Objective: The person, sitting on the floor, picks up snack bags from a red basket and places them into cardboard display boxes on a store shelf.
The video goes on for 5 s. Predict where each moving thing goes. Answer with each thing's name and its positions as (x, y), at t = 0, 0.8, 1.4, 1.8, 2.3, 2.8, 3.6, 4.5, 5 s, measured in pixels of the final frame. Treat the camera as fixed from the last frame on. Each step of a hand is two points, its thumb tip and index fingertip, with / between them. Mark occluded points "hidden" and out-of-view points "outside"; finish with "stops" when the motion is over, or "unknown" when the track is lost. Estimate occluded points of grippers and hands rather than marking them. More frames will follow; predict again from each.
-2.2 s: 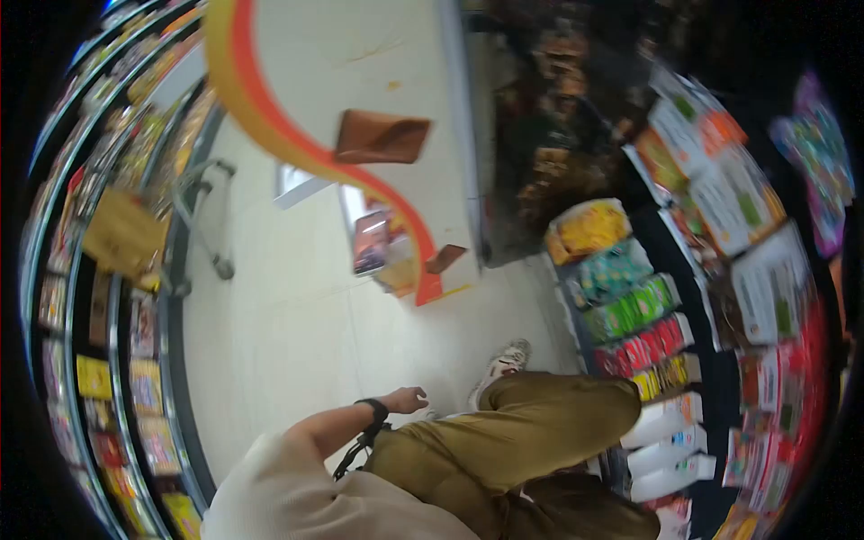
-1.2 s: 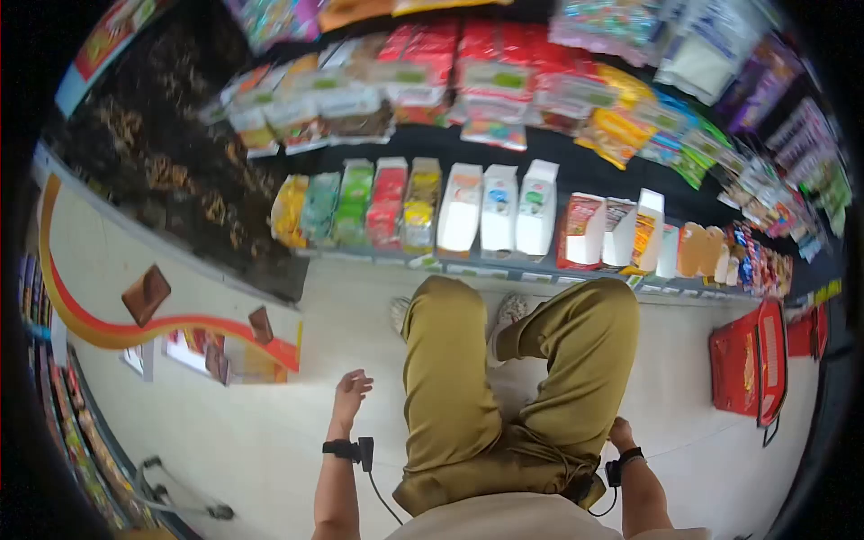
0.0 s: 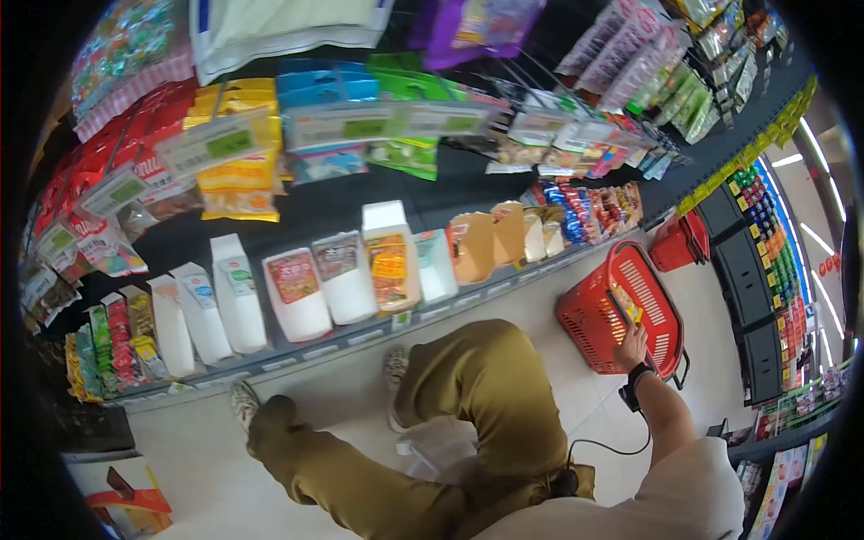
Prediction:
red shopping basket: (621, 313) (654, 310) (667, 318) (679, 328) stops
left hand: (357, 497)/(370, 490) (430, 532)/(417, 527) (482, 484)/(471, 492) (568, 488)/(561, 492) (494, 475)/(483, 482) (578, 493)/(565, 497) (610, 383)/(602, 378) (570, 401)/(561, 406) (550, 397)/(542, 397)
right hand: (619, 346)/(632, 326) (632, 344)/(632, 330) (555, 291)/(543, 274) (579, 301)/(568, 284) (594, 306)/(585, 288) (598, 323)/(591, 305) (608, 339)/(603, 321) (626, 344)/(625, 326) (621, 344)/(623, 322)

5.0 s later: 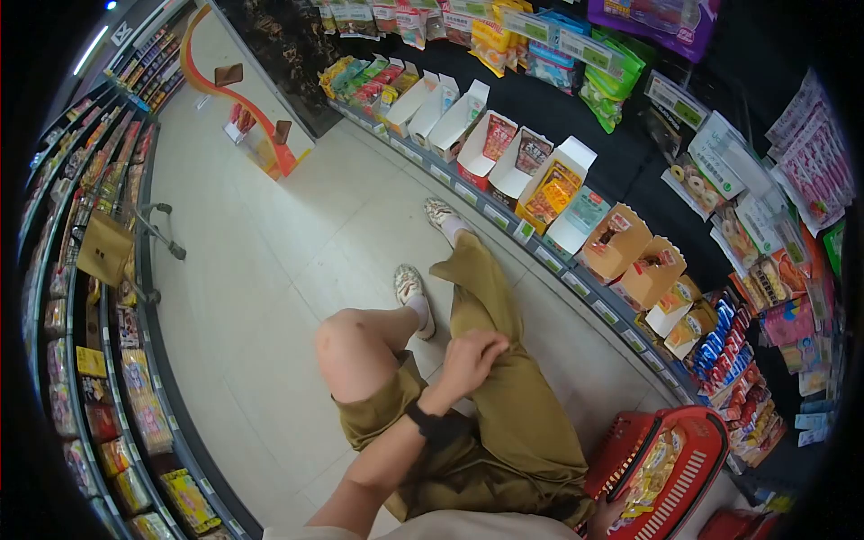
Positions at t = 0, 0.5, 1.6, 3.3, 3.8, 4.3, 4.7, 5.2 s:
red shopping basket: (657, 475) (657, 475) (657, 475) (652, 484) (659, 484) (667, 494) (649, 489) (649, 489)
gold snack bag: hidden hidden hidden hidden hidden hidden (636, 467) (688, 473)
left hand: (501, 345)/(499, 340) (528, 461)/(533, 450) (531, 449)/(532, 427) (174, 228)/(173, 229) (772, 303)/(749, 298) (629, 473)/(624, 470) (641, 455)/(640, 452) (669, 472)/(666, 464)
right hand: (603, 496)/(631, 486) (604, 491)/(631, 481) (602, 494)/(623, 484) (612, 485)/(634, 478) (609, 486)/(628, 481) (595, 483)/(612, 480) (624, 478)/(632, 477) (693, 496)/(693, 494)

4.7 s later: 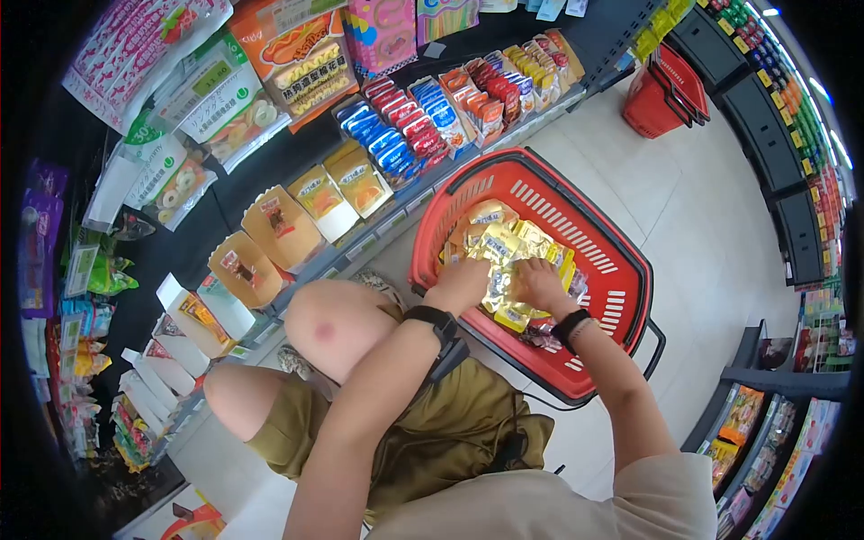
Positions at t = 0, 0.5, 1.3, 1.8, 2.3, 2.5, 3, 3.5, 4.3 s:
gold snack bag: (505, 274) (526, 226) (448, 239) (410, 250) (411, 256) (407, 263) (411, 257) stops
gold snack bag: hidden hidden hidden hidden hidden hidden (490, 252) (522, 251) (437, 273)
left hand: (485, 278)/(482, 276) (513, 256)/(504, 251) (405, 240)/(415, 229) (370, 229)/(397, 218) (402, 239)/(413, 229) (408, 250)/(411, 239) (407, 254)/(412, 239) (411, 243)/(416, 231) (437, 268)/(442, 247)
right hand: (520, 282)/(522, 270) (565, 224)/(563, 221) (493, 264)/(491, 252) (452, 281)/(451, 267) (438, 292)/(435, 287) (459, 297)/(453, 291) (502, 258)/(516, 227) (541, 224)/(545, 220) (454, 231)/(458, 218)

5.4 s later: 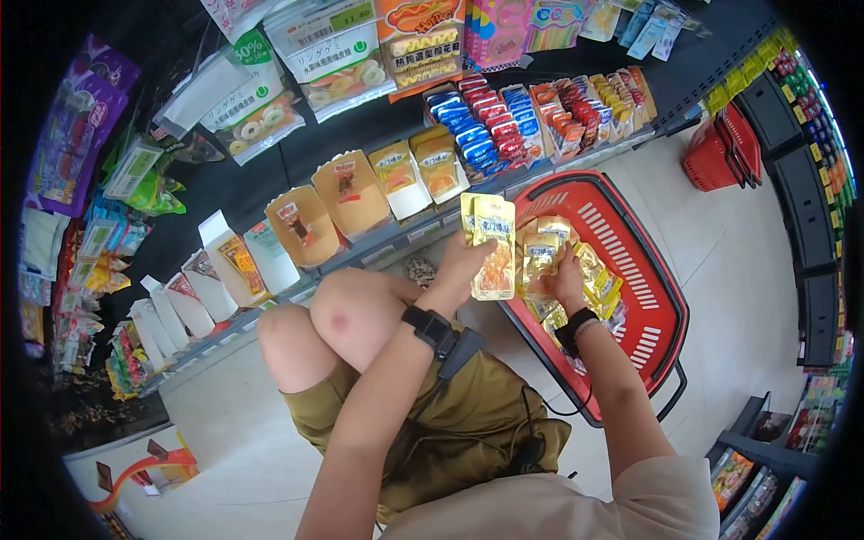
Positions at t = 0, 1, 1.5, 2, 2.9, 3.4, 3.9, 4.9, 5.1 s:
gold snack bag: (473, 236) (479, 238) (457, 218) (461, 216) hidden hidden hidden hidden hidden
gold snack bag: (494, 248) (493, 248) (469, 232) (472, 234) hidden hidden hidden hidden hidden
gold snack bag: (541, 263) (520, 257) (499, 248) (501, 247) hidden hidden hidden hidden hidden
gold snack bag: hidden hidden (551, 249) (565, 242) (504, 245) (477, 243) (489, 247) hidden hidden
gold snack bag: hidden hidden hidden hidden hidden (546, 264) (547, 256) (511, 249) (486, 246)
left hand: (496, 242)/(493, 232) (514, 244)/(513, 230) (496, 238)/(488, 226) (499, 238)/(492, 224) (504, 243)/(501, 224) (486, 237)/(480, 221) (495, 243)/(489, 227) (497, 231)/(503, 222) (496, 240)/(493, 226)
right hand: (545, 276)/(568, 244) (544, 265)/(542, 255) (552, 273)/(569, 262) (576, 267)/(575, 261) (527, 278)/(526, 263) (503, 297)/(517, 270) (557, 268)/(570, 258) (533, 282)/(540, 283) (537, 271)/(541, 262)

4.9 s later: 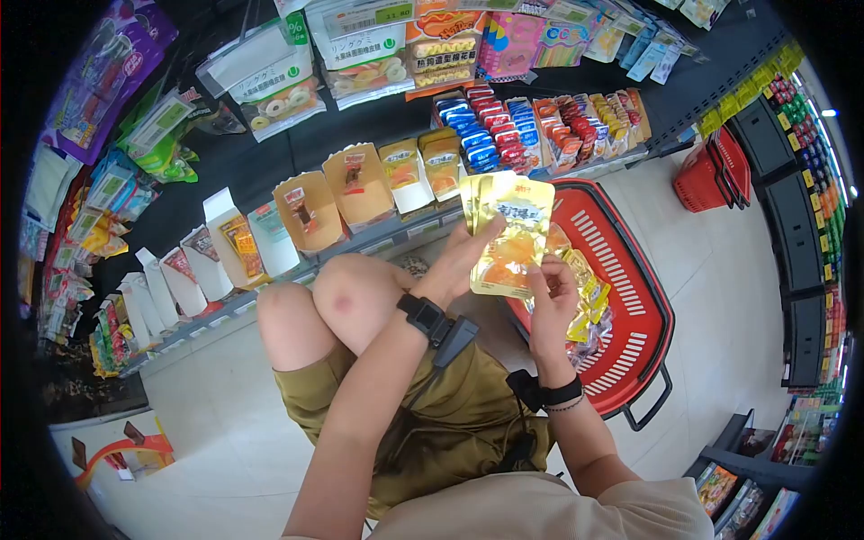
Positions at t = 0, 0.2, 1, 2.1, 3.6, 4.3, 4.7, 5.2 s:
gold snack bag: (513, 238) (490, 235) (492, 224) hidden hidden hidden hidden hidden
gold snack bag: hidden hidden (535, 249) (496, 243) (504, 262) hidden hidden hidden
gold snack bag: hidden hidden hidden hidden (559, 263) (514, 251) (483, 232) (493, 230)
gold snack bag: hidden hidden hidden hidden hidden hidden (533, 252) (548, 232)
left hand: (501, 219)/(505, 214) (499, 229)/(496, 218) (497, 212)/(495, 207) (503, 230)/(500, 218) (516, 237)/(519, 233) (517, 240)/(515, 225) (484, 220)/(477, 210) (493, 218)/(487, 210)
right hand: (532, 270)/(538, 271) (535, 262)/(538, 255) (546, 258)/(543, 247) (550, 262)/(540, 230) (556, 238)/(559, 227) (529, 210)/(536, 205) (543, 248)/(539, 244) (565, 244)/(570, 230)

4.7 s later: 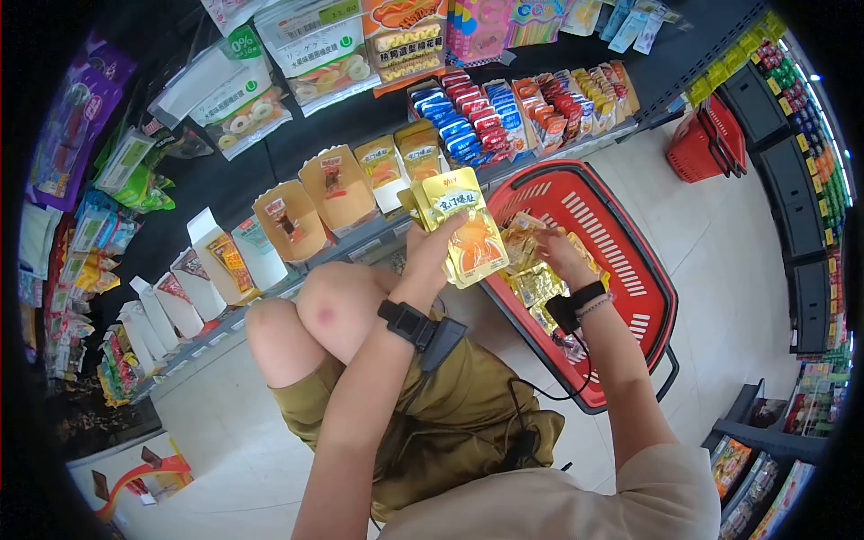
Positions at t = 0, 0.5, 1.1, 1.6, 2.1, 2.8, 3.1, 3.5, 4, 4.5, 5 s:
gold snack bag: (524, 240) (538, 218) (528, 241) (547, 264) hidden hidden hidden hidden hidden hidden hidden
gold snack bag: hidden hidden hidden hidden (570, 267) (592, 231) (457, 139) (427, 160) stops
gold snack bag: hidden hidden hidden hidden hidden hidden hidden hidden hidden (568, 265) (582, 246)
left hand: (464, 215)/(457, 204) (474, 211)/(469, 203) (509, 227)/(514, 221) (550, 259)/(545, 238) (558, 267)/(549, 250) (577, 219)/(575, 215) (439, 148)/(438, 145) (405, 164)/(405, 164) (405, 168)/(396, 161) (568, 249)/(565, 244) (578, 231)/(563, 219)
right hand: (534, 235)/(530, 230) (557, 228)/(561, 214) (550, 286)/(539, 274) (546, 272)/(547, 257) (569, 276)/(575, 270) (612, 238)/(612, 239) (483, 136)/(483, 134) (445, 152)/(446, 153) (466, 149)/(458, 137) (570, 275)/(592, 265) (605, 247)/(601, 241)

